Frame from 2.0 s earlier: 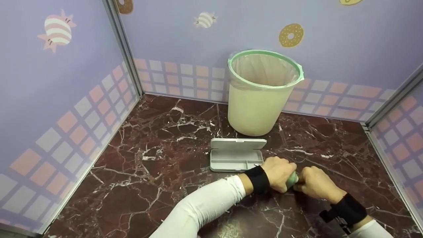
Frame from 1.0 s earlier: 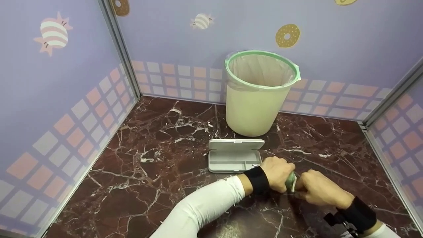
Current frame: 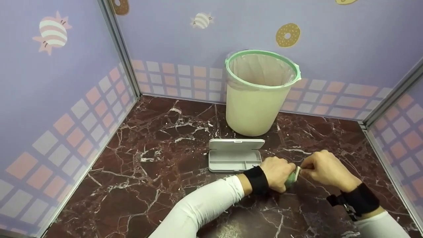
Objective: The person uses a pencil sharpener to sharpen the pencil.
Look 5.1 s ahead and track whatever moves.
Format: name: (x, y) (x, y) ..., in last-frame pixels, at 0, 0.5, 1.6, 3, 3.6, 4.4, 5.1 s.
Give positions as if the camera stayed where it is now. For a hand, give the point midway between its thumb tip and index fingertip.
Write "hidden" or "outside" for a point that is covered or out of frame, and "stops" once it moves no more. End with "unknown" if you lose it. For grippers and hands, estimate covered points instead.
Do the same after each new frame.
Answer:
right hand: (298, 170) (295, 177) (298, 193) (295, 187) (301, 189) (293, 168) (297, 185)

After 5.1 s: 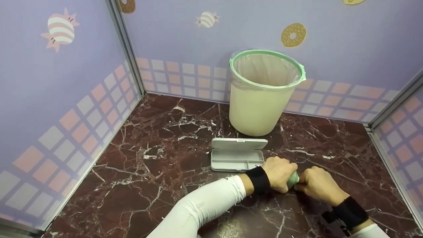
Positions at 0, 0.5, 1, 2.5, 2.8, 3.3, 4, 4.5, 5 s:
right hand: (299, 186) (297, 194) (305, 187) (297, 194) (302, 190) (300, 175) (298, 183) (295, 192) (303, 186)

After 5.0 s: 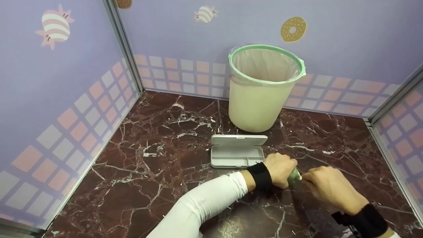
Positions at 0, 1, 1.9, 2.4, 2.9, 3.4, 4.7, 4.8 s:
green hand-crank pencil sharpener: (293, 176) (292, 175) (285, 172) (279, 172) stops
short wooden pencil: hidden hidden hidden hidden hidden (270, 168) (251, 157) (251, 155)
left hand: (284, 173) (284, 173) (278, 166) (266, 165) (263, 164) (258, 164) (239, 155) (242, 153)
right hand: (303, 182) (296, 183) (281, 166) (271, 171) stops

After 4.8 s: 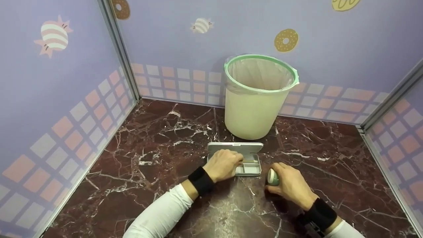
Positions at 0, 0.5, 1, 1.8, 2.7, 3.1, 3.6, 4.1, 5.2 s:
green hand-crank pencil sharpener: (273, 177) (273, 177) (273, 178) (273, 178) (274, 177) (273, 177) (277, 178) (280, 169) (274, 145)
short wooden pencil: (247, 163) (249, 150) (247, 150) (237, 159) (235, 162) (237, 161) (222, 161) stops
left hand: (238, 160) (242, 152) (241, 151) (225, 157) (225, 156) (227, 157) (248, 171) (259, 166) (268, 153)
right hand: (267, 178) (268, 178) (267, 178) (268, 178) (268, 177) (267, 178) (271, 172) (273, 165) (272, 138)

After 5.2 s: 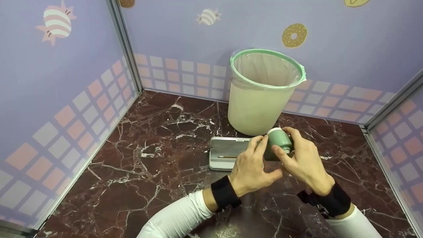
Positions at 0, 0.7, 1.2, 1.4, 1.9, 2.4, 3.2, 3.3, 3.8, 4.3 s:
green hand-crank pencil sharpener: (278, 142) (265, 141) (264, 140) (263, 136) (262, 141) (263, 143) (254, 136) (254, 136) (254, 138) (258, 144)
clear plastic shavings drawer: hidden hidden hidden hidden hidden hidden (272, 152) (274, 152) (288, 132) (298, 97)
left hand: (272, 149) (264, 142) (263, 138) (262, 134) (262, 138) (262, 141) (254, 134) (253, 134) (253, 136) (257, 142)
right hand: (277, 135) (270, 143) (272, 143) (272, 142) (264, 147) (264, 149) (276, 148) (278, 148) (293, 130) (302, 96)

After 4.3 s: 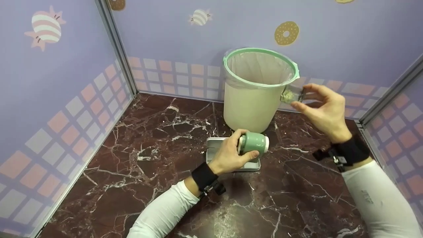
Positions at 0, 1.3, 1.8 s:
clear plastic shavings drawer: (291, 95) (281, 61) (276, 61)
right hand: (295, 94) (281, 61) (276, 61)

